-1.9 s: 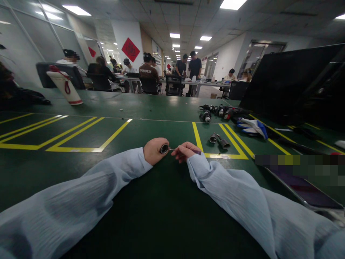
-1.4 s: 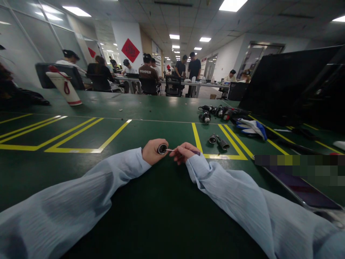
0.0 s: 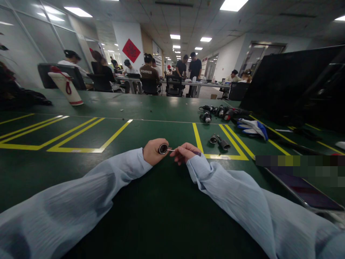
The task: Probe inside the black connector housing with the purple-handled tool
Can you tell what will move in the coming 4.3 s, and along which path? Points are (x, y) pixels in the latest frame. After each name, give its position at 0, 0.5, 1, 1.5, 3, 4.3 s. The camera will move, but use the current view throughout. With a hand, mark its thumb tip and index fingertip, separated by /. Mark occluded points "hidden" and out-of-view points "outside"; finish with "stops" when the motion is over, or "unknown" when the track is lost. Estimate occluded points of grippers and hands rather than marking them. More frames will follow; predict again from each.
purple-handled screwdriver: (184, 152) (185, 153) (185, 151) (185, 151) (186, 152) (191, 157)
left hand: (170, 149)/(167, 151) (171, 149)/(168, 152) (170, 150)/(167, 152) (170, 151)/(167, 153) (170, 152)/(168, 153) (173, 156)/(171, 154)

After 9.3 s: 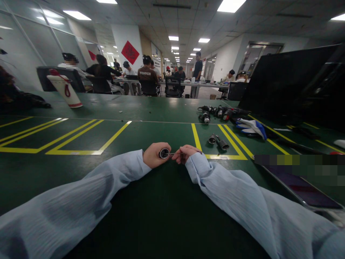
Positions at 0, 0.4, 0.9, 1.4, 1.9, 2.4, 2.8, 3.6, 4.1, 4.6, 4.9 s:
black cylindrical connector housing: (164, 153) (164, 154) (164, 153) (163, 152) (164, 151) (169, 197) hidden hidden (181, 215) (177, 205) (175, 202)
purple-handled screwdriver: (183, 153) (184, 155) (182, 153) (182, 152) (190, 148) (191, 148) (191, 148) (190, 148) (189, 145) (223, 178) (241, 200)
left hand: (171, 155)/(168, 156) (171, 156)/(169, 156) (171, 156)/(168, 155) (173, 158)/(168, 155) (171, 153)/(170, 156) (192, 248)/(186, 245) unknown
right hand: (178, 148)/(180, 153) (176, 150)/(178, 154) (178, 147)/(178, 152) (181, 146)/(180, 152) (190, 140)/(191, 147) (190, 139)/(191, 147) (190, 139)/(191, 147) (189, 139)/(190, 147) (187, 138)/(184, 143) (208, 167)/(211, 182) (219, 186)/(223, 204)

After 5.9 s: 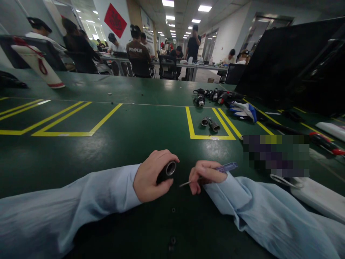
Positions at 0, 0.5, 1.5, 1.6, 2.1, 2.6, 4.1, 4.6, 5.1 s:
black cylindrical connector housing: (168, 170) (170, 166) (174, 164) (174, 163) (174, 163) (172, 163) (170, 167) (174, 179) (174, 174)
purple-handled screwdriver: (216, 172) (210, 197) (209, 199) (207, 197) (205, 198) (204, 201) (209, 162) (205, 169) (216, 174)
left hand: (171, 178)/(178, 164) (170, 169)/(178, 159) (172, 172)/(183, 156) (173, 173)/(182, 155) (175, 169)/(181, 156) (174, 166)/(178, 157) (173, 169)/(177, 161) (175, 185)/(182, 173) (176, 182)/(181, 166)
right hand: (196, 168)/(194, 183) (179, 198)/(185, 216) (185, 186)/(179, 184) (184, 184)/(179, 183) (181, 182)/(178, 183) (179, 183)/(176, 184) (191, 164)/(193, 184) (185, 174)/(192, 193) (193, 179)/(196, 199)

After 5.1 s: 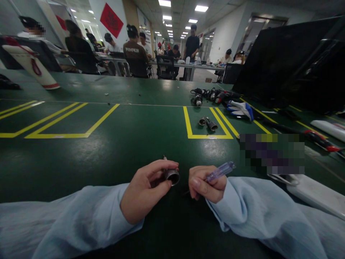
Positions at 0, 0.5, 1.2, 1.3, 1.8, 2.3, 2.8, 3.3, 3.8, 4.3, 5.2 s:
black cylindrical connector housing: (172, 176) (172, 177) (172, 170) (173, 170) (174, 171) (175, 171) (172, 170) (174, 172) (175, 175) (176, 177) (183, 185)
purple-handled screwdriver: (215, 175) (203, 171) (213, 179) (213, 184) (211, 196) (210, 201) (210, 179) (209, 174) (208, 162) (206, 156) (204, 156)
left hand: (175, 184)/(180, 167) (173, 185)/(180, 169) (173, 178)/(177, 160) (174, 178)/(176, 162) (173, 175)/(179, 165) (171, 173)/(182, 167) (170, 170)/(179, 162) (171, 172)/(181, 165) (172, 175)/(182, 167) (173, 178)/(185, 170) (178, 186)/(192, 179)
right hand: (191, 180)/(195, 201) (181, 176)/(188, 194) (191, 175)/(181, 183) (188, 178)/(178, 184) (183, 185)/(174, 185) (183, 189)/(174, 189) (186, 181)/(188, 201) (186, 172)/(186, 188) (189, 159)/(189, 175) (189, 156)/(191, 172) (187, 156)/(190, 171)

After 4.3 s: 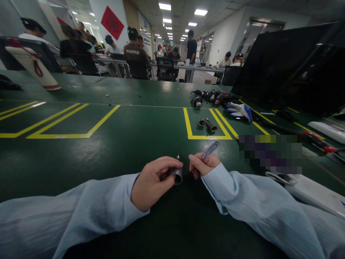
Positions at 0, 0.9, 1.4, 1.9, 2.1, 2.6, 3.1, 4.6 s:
black cylindrical connector housing: (177, 176) (183, 183) (181, 180) (180, 177) (180, 177) (179, 178) (179, 175) (175, 168)
purple-handled screwdriver: (205, 155) (204, 155) (207, 155) (207, 156) (207, 157) (203, 153) (203, 154) (209, 200)
left hand: (174, 176)/(185, 168) (178, 184)/(192, 177) (176, 182)/(188, 174) (176, 177)/(185, 169) (176, 177)/(185, 169) (175, 179)/(186, 171) (176, 176)/(186, 168) (176, 168)/(180, 161)
right hand: (189, 155)/(191, 170) (187, 155)/(190, 170) (190, 153)/(192, 168) (190, 156)/(191, 170) (189, 157)/(191, 171) (188, 153)/(191, 165) (186, 156)/(190, 167) (183, 184)/(180, 183)

